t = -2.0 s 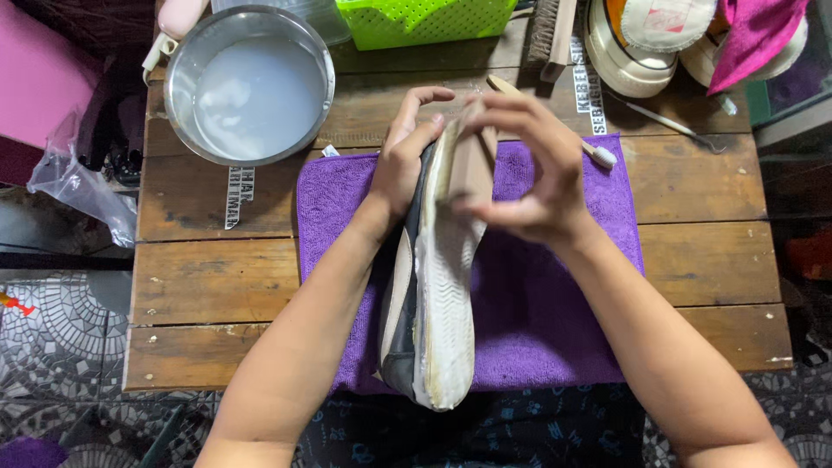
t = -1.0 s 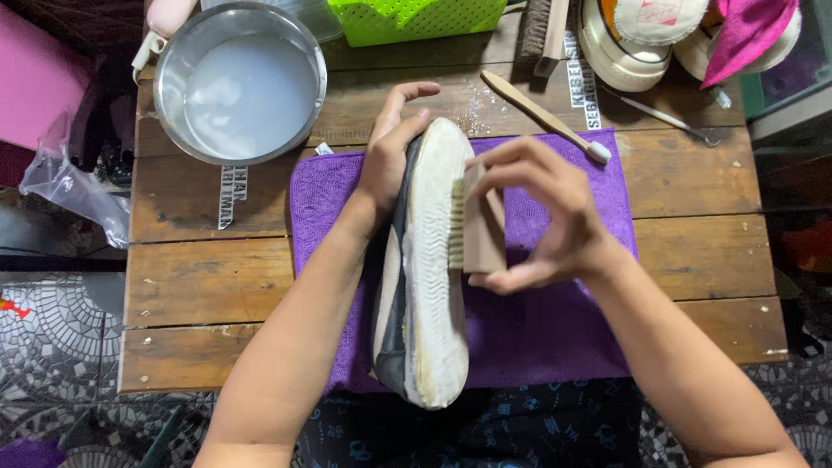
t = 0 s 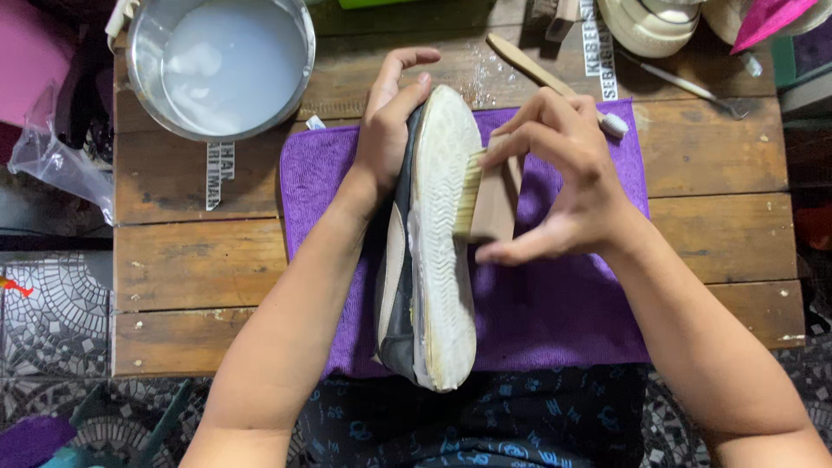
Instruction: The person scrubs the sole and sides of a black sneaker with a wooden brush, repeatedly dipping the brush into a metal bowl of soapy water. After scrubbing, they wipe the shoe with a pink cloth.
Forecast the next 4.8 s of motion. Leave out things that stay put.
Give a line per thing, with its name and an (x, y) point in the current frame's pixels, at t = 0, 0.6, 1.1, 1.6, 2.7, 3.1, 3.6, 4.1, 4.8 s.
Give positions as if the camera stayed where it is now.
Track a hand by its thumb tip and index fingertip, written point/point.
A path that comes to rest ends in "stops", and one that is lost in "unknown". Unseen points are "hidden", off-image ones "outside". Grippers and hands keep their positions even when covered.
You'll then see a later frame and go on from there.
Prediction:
wooden scrub brush with yellow bristles: (491, 192) (477, 205) (465, 274) (455, 327) (455, 361) (460, 364) (457, 307) (452, 339) (435, 358)
left hand: (427, 83)/(438, 61) (430, 84)/(443, 66) (432, 83)/(441, 63) (431, 81)/(443, 60) (440, 84)/(447, 71) (437, 83)/(442, 68) (437, 85)/(441, 71) (442, 83)/(443, 70) (445, 82)/(443, 74)
right hand: (477, 262)/(484, 167) (472, 287)/(477, 182) (455, 337)/(460, 244) (459, 399)/(436, 299) (473, 440)/(417, 351) (480, 438)/(433, 343) (476, 401)/(427, 294) (466, 436)/(405, 328) (448, 450)/(385, 346)

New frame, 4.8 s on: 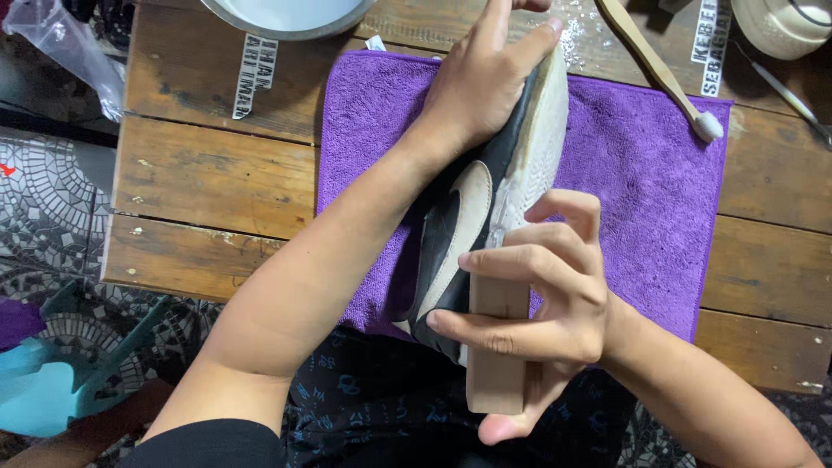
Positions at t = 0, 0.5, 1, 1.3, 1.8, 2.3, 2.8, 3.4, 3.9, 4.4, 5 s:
wooden scrub brush with yellow bristles: (497, 338) (514, 299) (511, 358) (525, 309) (530, 275) (541, 267) (546, 226) (544, 262) (558, 166) (556, 191) (563, 181)
right hand: (499, 442)/(438, 313) (497, 413)/(469, 265) (513, 445)/(482, 321) (523, 393)/(509, 269) (525, 378)/(497, 244) (535, 355)/(520, 217) (548, 320)/(541, 188) (531, 340)/(524, 210) (536, 259)/(585, 159) (540, 265)/(577, 172) (549, 237)/(599, 153)

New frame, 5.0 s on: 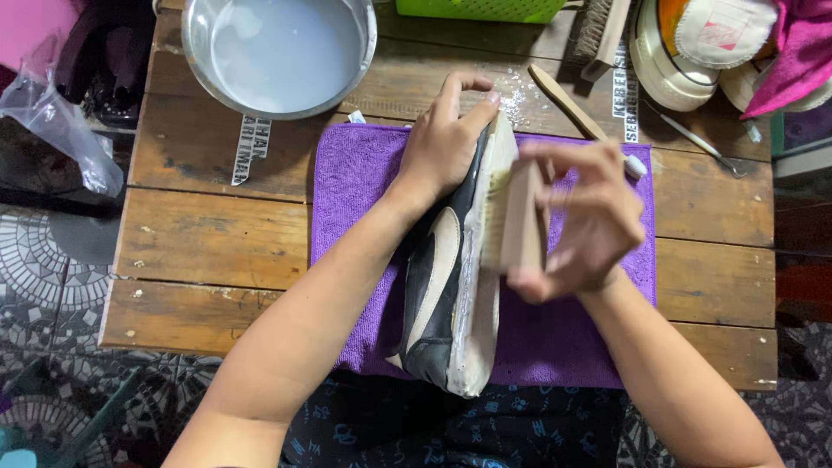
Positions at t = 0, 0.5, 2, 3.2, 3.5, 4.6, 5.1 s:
black sneaker with white sole: (458, 254) (461, 251) (466, 249) (483, 255) (483, 254) (476, 254) (473, 253)
wooden scrub brush with yellow bristles: (515, 218) (528, 156) (532, 127) (554, 134) (549, 131) (548, 152) (544, 163)
left hand: (493, 94)/(492, 91) (494, 94)/(494, 89) (489, 98)/(495, 88) (516, 103)/(508, 74) (518, 104)/(509, 75) (514, 104)/(507, 79) (509, 104)/(506, 82)
right hand: (510, 265)/(539, 195) (523, 216)/(548, 147) (554, 165)/(543, 112) (581, 169)/(570, 109) (563, 180)/(565, 111) (547, 205)/(567, 139) (540, 213)/(567, 147)

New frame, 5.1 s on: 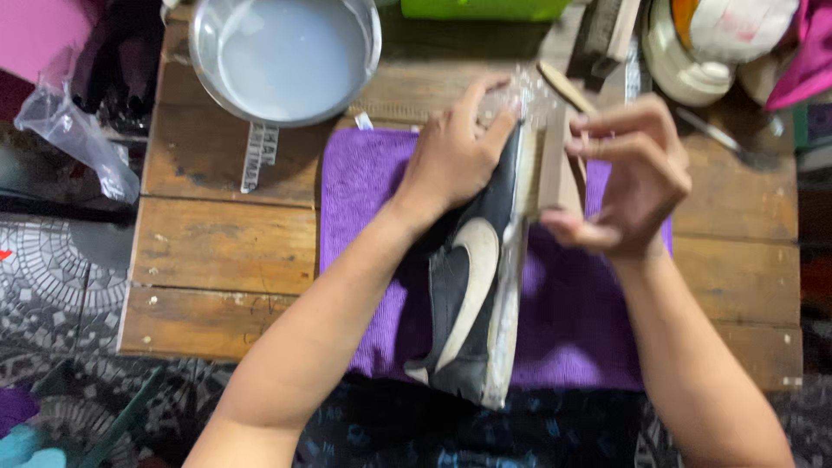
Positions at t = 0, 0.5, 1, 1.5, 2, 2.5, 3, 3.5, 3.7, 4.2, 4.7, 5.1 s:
black sneaker with white sole: (480, 257) (478, 262) (468, 260) (465, 255) (465, 261) (475, 266) (446, 256) (424, 250) (430, 249) (431, 255) (435, 260) (424, 259)
wooden scrub brush with yellow bristles: (551, 166) (543, 211) (534, 237) (554, 160) (545, 169) (561, 148) (669, 106) (637, 129) (633, 159) (549, 216) (590, 167) (549, 207)
left hand: (515, 106)/(511, 83) (526, 116)/(520, 84) (507, 108)/(517, 70) (493, 101)/(509, 63) (492, 103)/(509, 64) (505, 109)/(522, 66) (476, 92)/(498, 42) (457, 78)/(516, 27) (469, 78)/(520, 36) (482, 94)/(527, 70) (483, 96)/(533, 72) (474, 92)/(522, 71)
right hand: (547, 218)/(575, 150) (532, 267)/(561, 197) (520, 290)/(545, 221) (528, 182)/(553, 125) (531, 205)/(546, 144) (538, 184)/(562, 127) (713, 120)/(674, 79) (629, 188)/(668, 118) (599, 230)/(665, 151) (518, 286)/(590, 206) (544, 245)/(613, 164) (517, 265)/(579, 189)

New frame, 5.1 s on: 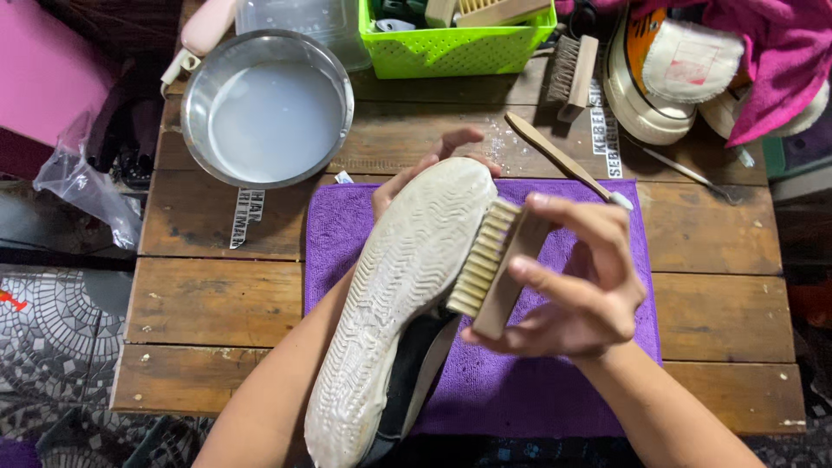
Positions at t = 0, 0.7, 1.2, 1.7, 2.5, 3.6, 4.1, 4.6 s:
black sneaker with white sole: (394, 313) (403, 299) (401, 311) (406, 301) (414, 275) (434, 262) (433, 264) (426, 264)
wooden scrub brush with yellow bristles: (498, 266) (505, 234) (515, 237) (516, 220) (429, 331) (449, 337) (424, 407) (440, 342)
left hand: (432, 156)/(476, 134) (421, 153)/(460, 136) (433, 164)/(471, 145) (424, 153)/(462, 136) (416, 145)/(448, 130) (367, 213)/(390, 200) (365, 232)/(390, 219) (368, 234)/(394, 221)
right hand: (473, 323)/(523, 251) (457, 303)/(519, 240) (492, 297)/(536, 229) (476, 288)/(528, 217) (393, 397)/(428, 335) (418, 423)/(453, 358) (411, 465)/(442, 406) (420, 412)/(446, 351)

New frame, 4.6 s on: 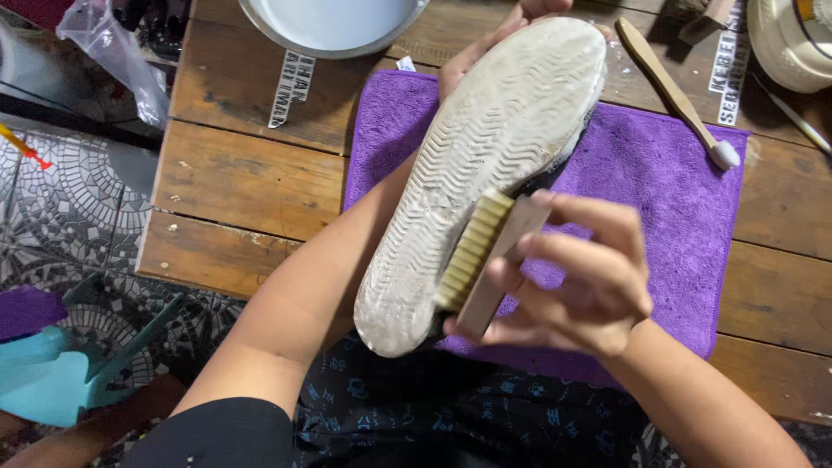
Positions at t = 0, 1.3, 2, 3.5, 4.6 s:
black sneaker with white sole: (473, 185) (470, 190) (476, 197) (471, 220) (474, 187)
wooden scrub brush with yellow bristles: (490, 263) (601, 155) (639, 148) (691, 95) (536, 214)
left hand: (415, 138)/(448, 128) (507, 28)/(558, 7) (520, 29)/(563, 12) (564, 57)/(618, 4) (520, 24)/(551, 14)
right hand: (453, 330)/(498, 272) (540, 218)/(622, 156) (574, 217)/(656, 156) (715, 146)/(710, 70) (459, 272)/(523, 230)

